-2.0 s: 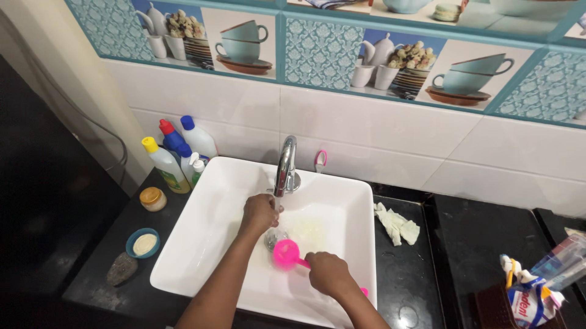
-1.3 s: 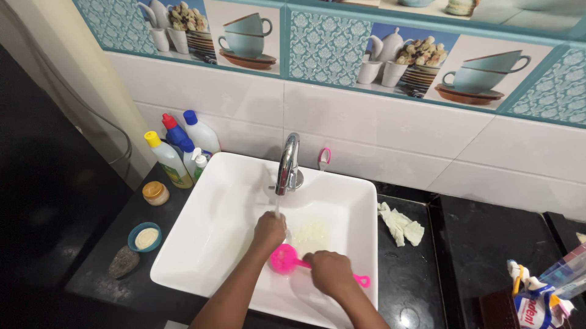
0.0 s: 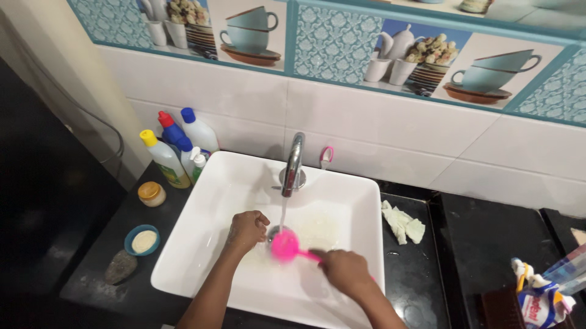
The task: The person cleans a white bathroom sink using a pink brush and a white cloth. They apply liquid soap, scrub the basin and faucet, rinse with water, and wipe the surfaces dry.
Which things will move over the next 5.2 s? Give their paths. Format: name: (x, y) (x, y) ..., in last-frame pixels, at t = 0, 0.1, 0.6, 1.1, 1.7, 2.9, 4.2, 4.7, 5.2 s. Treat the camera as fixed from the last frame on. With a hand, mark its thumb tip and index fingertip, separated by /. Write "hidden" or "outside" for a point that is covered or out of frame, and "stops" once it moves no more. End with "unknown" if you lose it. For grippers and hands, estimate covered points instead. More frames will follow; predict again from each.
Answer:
pink scrub brush: (300, 252) (289, 271) (309, 259) (315, 254) (346, 239) (284, 219) (263, 199) (229, 176) (288, 268)
left hand: (260, 225)/(266, 226) (247, 226)/(258, 221) (271, 237)/(282, 225) (313, 185)/(314, 179) (304, 189)/(317, 194) (229, 208)/(233, 206) (212, 217)/(219, 213) (214, 208)/(214, 206) (271, 200)/(274, 194)
right hand: (323, 267)/(311, 253) (315, 280)/(303, 267) (331, 282)/(320, 262) (331, 269)/(328, 263) (371, 249)/(355, 238) (297, 239)/(290, 221) (271, 223)/(267, 199) (242, 202)/(237, 179) (314, 287)/(295, 266)

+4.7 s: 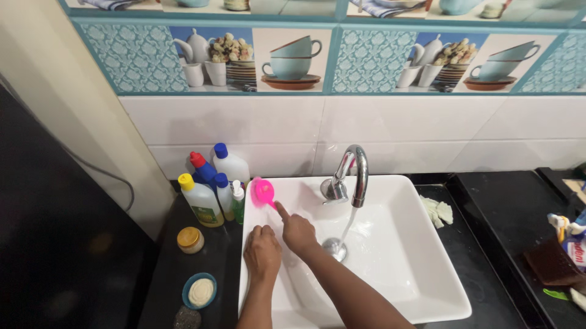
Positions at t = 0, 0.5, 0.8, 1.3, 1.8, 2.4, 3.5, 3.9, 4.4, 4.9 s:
pink scrub brush: (271, 201) (358, 277) (395, 276) (345, 231) (305, 210) (330, 230) (329, 170) (348, 181) (399, 206) (376, 150)
left hand: (272, 236)/(272, 233) (319, 216)/(319, 209) (331, 204)/(332, 192) (274, 236)/(283, 222) (269, 245)/(277, 240) (270, 243)/(276, 240) (274, 243)/(282, 241) stops
right hand: (290, 223)/(280, 202) (390, 289)/(363, 273) (425, 290)/(399, 274) (357, 255)/(354, 232) (326, 232)/(312, 209) (343, 245)/(335, 223) (357, 179)/(361, 172) (373, 211)/(364, 193) (414, 247)/(410, 215) (402, 163)/(381, 150)

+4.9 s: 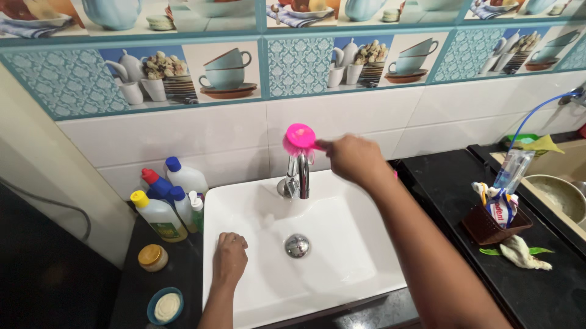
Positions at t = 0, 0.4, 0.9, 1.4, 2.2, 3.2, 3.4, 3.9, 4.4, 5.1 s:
pink scrub brush: (313, 144) (315, 210) (305, 137) (324, 167) (280, 234) (278, 198) (274, 159) (286, 197) (283, 194) (258, 202)
left hand: (241, 248)/(245, 247) (243, 248)/(249, 247) (244, 254)/(251, 251) (240, 250)/(244, 250) (278, 233)/(290, 234) (274, 205)/(272, 196) (266, 177)/(264, 168) (279, 222)/(281, 199) (267, 217)/(279, 198) (248, 216)/(254, 201)
right hand: (336, 153)/(318, 144) (338, 235)/(321, 214) (316, 124)/(306, 131) (336, 159)/(324, 163) (311, 245)/(322, 241) (362, 234)/(379, 206) stops

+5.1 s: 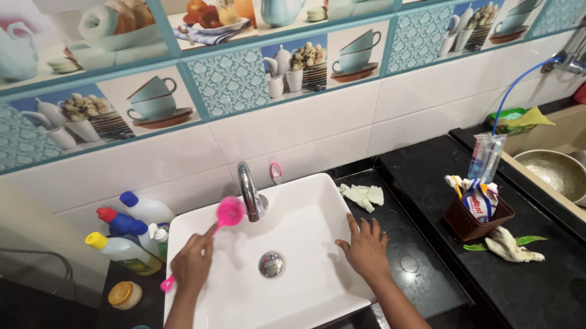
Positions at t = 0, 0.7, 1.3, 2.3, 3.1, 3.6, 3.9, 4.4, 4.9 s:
pink scrub brush: (220, 224) (243, 210) (225, 229) (244, 235) (282, 198) (287, 204) (272, 182) (294, 214) (284, 226)
left hand: (210, 241)/(215, 224) (239, 219)/(240, 212) (217, 241)/(218, 227) (237, 245)/(244, 235) (222, 258)/(224, 248) (225, 268)/(229, 257) (224, 268)/(229, 262) stops
right hand: (336, 241)/(351, 214) (336, 242)/(351, 214) (337, 242)/(351, 213) (316, 254)/(322, 243) (299, 210)/(290, 197) (305, 214)/(294, 202) (291, 181)/(277, 176) (316, 233)/(308, 215) (316, 237)/(293, 221)

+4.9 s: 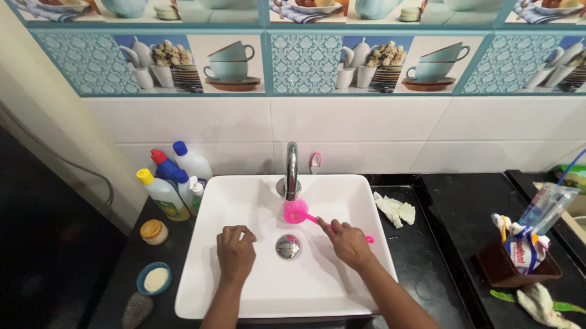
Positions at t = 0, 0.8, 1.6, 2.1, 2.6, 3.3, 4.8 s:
pink scrub brush: (309, 218) (299, 208) (283, 209) (323, 162) (318, 156) (312, 179) (277, 169)
left hand: (249, 239)/(254, 239) (252, 241)/(256, 239) (249, 241)/(253, 241) (247, 238)/(251, 231) (245, 242)/(251, 235) (250, 242)/(257, 240) (271, 187)/(273, 189)
right hand: (338, 237)/(320, 215) (332, 226)/(312, 211) (295, 235)/(292, 212) (339, 181)/(334, 167) (333, 175)/(327, 174) (323, 195)/(319, 187) (347, 260)/(364, 228)

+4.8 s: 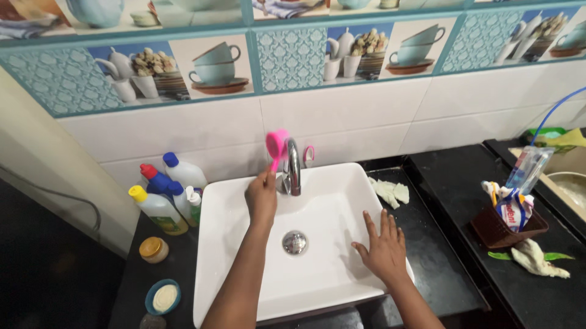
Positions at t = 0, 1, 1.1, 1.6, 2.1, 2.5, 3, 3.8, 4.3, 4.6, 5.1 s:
pink scrub brush: (275, 163) (264, 141) (266, 139) (267, 171) (257, 204) (323, 233) (268, 224) (316, 201) (335, 190) (308, 206) (321, 192)
left hand: (271, 182)/(273, 183) (247, 143)/(254, 138) (255, 143)/(260, 139) (263, 176)/(258, 174) (253, 223)/(250, 211) (319, 238)/(313, 244) (267, 233)/(266, 235) (308, 211)/(314, 196) (325, 203)/(335, 184) (299, 219)/(307, 198) (317, 207)/(321, 187)
right hand: (353, 243)/(367, 210) (353, 240)/(365, 214) (353, 241)/(366, 215) (354, 241)/(367, 217) (357, 241)/(366, 217) (359, 241)/(367, 217) (365, 237)/(370, 214) (390, 236)/(395, 212) (391, 237)/(393, 214) (385, 237)/(388, 211) (371, 243)/(370, 220)

